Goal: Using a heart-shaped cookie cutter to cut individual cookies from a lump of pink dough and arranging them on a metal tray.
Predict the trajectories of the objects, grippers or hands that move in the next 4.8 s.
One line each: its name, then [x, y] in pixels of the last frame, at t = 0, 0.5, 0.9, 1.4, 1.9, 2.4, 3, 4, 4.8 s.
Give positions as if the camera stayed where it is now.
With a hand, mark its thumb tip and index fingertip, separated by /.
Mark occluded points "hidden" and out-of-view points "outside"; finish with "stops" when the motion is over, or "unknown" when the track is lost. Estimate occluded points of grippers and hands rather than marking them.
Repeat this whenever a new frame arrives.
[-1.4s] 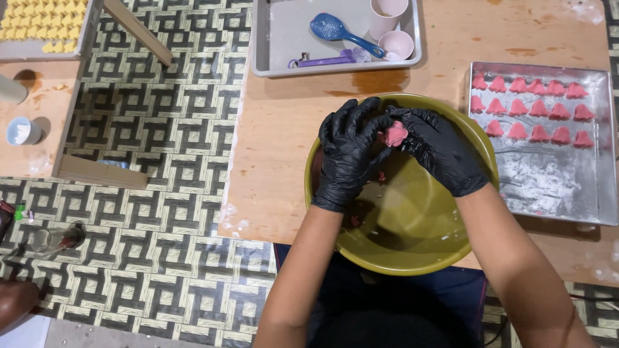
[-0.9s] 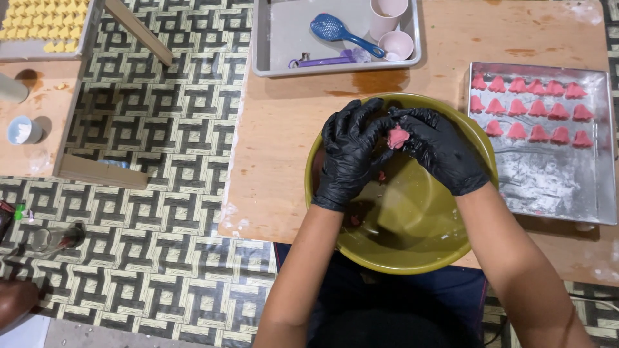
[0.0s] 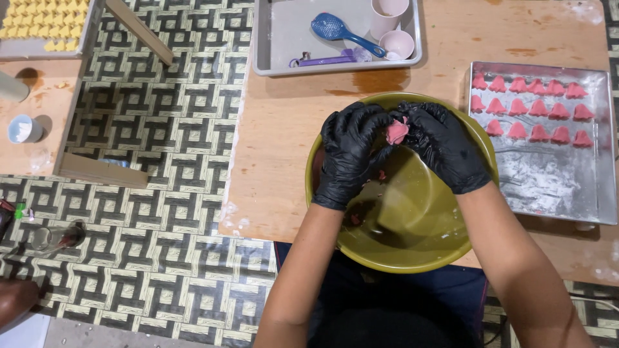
small metal cookie cutter filled with pink dough: [397, 131] [382, 119] [385, 121] [387, 123] [393, 129] stops
left hand: [393, 145]/[391, 119] [381, 134]/[368, 110] [383, 137]/[372, 113] [384, 139]/[375, 114] [391, 147]/[381, 118] [391, 152]/[381, 121] [394, 149]/[383, 121] [391, 147]/[380, 121] [393, 144]/[381, 118]
right hand: [411, 112]/[407, 106] [387, 125]/[384, 110] [390, 119]/[388, 112] [392, 110]/[390, 109] [408, 119]/[398, 108] [409, 114]/[398, 111] [406, 111]/[397, 108] [408, 112]/[397, 112] [389, 121]/[386, 113]

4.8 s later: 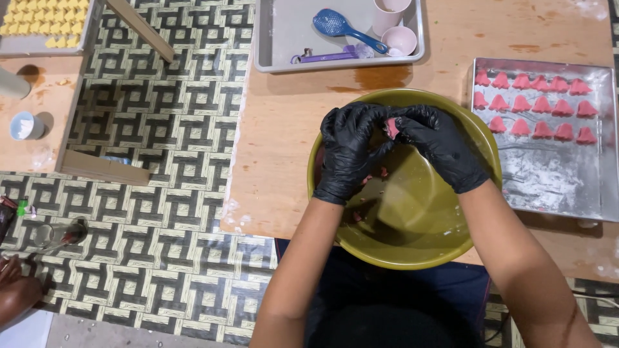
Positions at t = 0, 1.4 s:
left hand: [395, 141]/[383, 114] [397, 145]/[396, 117]
right hand: [391, 117]/[388, 109] [386, 129]/[384, 115]

